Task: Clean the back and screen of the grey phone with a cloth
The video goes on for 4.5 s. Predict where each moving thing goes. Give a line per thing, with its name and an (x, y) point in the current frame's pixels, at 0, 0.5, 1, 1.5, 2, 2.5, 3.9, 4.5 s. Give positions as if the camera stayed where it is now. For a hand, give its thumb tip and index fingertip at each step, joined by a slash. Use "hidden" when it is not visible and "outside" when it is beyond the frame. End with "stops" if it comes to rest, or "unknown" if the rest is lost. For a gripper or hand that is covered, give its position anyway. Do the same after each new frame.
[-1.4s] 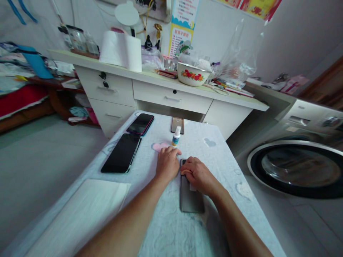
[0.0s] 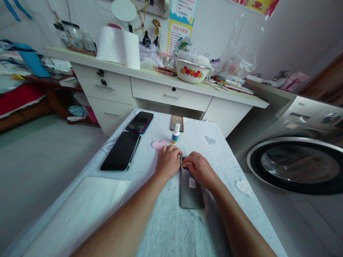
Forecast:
small orange cloth: (186, 165) (188, 162) (191, 160) (185, 157) (189, 157) (191, 164) (186, 163) (185, 158)
left hand: (178, 156)/(182, 155) (178, 156)/(182, 157) (184, 160)/(182, 157) (184, 161)/(181, 153) (184, 161)/(181, 154) (179, 158)/(183, 157) stops
right hand: (187, 163)/(183, 167) (189, 161)/(184, 162) (192, 158)/(188, 160) (187, 156)/(182, 158) (191, 155)/(186, 157) (192, 163)/(188, 165) (188, 162)/(182, 164) (186, 157)/(180, 157)

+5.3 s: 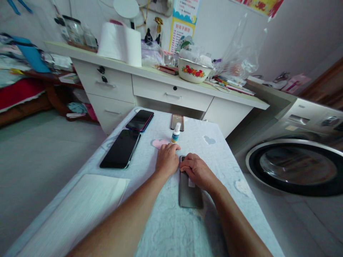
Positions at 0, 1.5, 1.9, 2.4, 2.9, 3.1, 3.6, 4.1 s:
small orange cloth: (183, 169) (189, 167) (187, 158) (184, 156) (182, 167) (181, 163) (185, 156) (189, 156)
left hand: (173, 154)/(179, 150) (181, 157)/(182, 156) (178, 155)/(182, 156) (175, 154)/(180, 151) (173, 153)/(179, 149) (174, 153)/(179, 149) (180, 156)/(181, 151) (182, 158)/(181, 151)
right hand: (184, 167)/(180, 172) (189, 165)/(185, 168) (187, 156)/(183, 158) (185, 156)/(180, 156) (182, 166)/(178, 170) (183, 161)/(179, 165) (185, 155)/(182, 156) (190, 155)/(185, 155)

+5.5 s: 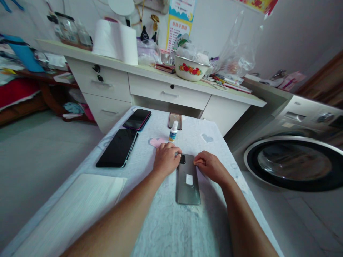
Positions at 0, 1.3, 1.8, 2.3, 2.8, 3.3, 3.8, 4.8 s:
small orange cloth: (197, 162) (188, 162) (185, 160) (183, 158) (184, 160) (182, 154) (181, 163) (184, 154)
left hand: (179, 155)/(181, 154) (178, 155)/(182, 154) (177, 153)/(181, 154) (177, 153)/(181, 153) (176, 154)/(180, 153) (174, 152)/(179, 150) (172, 151)/(178, 149) (180, 154)/(178, 152)
right hand: (198, 163)/(195, 164) (190, 162)/(186, 165) (184, 159)/(180, 160) (184, 157)/(179, 159) (185, 160)/(180, 162) (183, 153)/(178, 153) (180, 161)/(176, 165) (186, 153)/(182, 153)

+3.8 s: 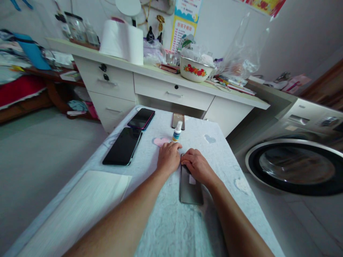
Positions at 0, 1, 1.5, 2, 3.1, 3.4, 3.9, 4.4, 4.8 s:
small orange cloth: (184, 163) (188, 154) (189, 155) (193, 155) (191, 156) (192, 160) (189, 166) (186, 155) (185, 163)
left hand: (176, 151)/(181, 149) (183, 154)/(181, 152) stops
right hand: (184, 161)/(180, 165) (189, 153)/(185, 153) (190, 153)/(186, 154) (194, 153)/(190, 155) (191, 155)/(187, 156) (193, 159)/(189, 161) (189, 166)/(186, 168) (187, 154)/(182, 153) (185, 162)/(180, 164)

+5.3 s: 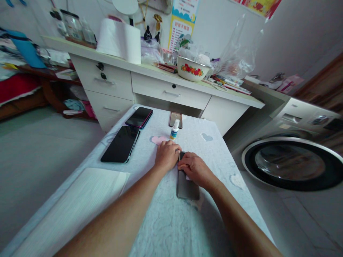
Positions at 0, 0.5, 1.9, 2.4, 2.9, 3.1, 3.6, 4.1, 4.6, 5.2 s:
small orange cloth: (181, 168) (180, 168) (187, 179) (186, 174) (189, 163) (186, 164) (191, 164) (192, 181) (189, 163) (189, 160)
right hand: (181, 165)/(178, 170) (180, 166)/(177, 171) (189, 179)/(185, 183) (188, 173)/(183, 176) (191, 163)/(186, 163) (186, 163)/(182, 164) (192, 163)/(188, 164) (194, 181)/(190, 185) (189, 163)/(186, 163) (190, 161)/(186, 161)

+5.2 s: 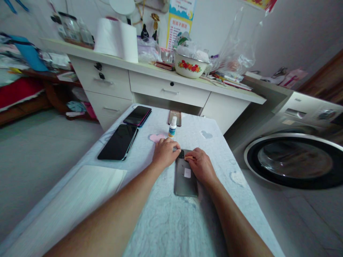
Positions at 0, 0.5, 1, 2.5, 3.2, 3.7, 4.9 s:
small orange cloth: (188, 158) (188, 157) (192, 166) (194, 164) (195, 168) (196, 155) (195, 166)
right hand: (189, 158)/(185, 158) (189, 158)/(184, 158) (194, 167)/(190, 167) (194, 164)/(194, 163) (196, 170)/(195, 170) (196, 155)/(194, 156) (195, 166)/(194, 168)

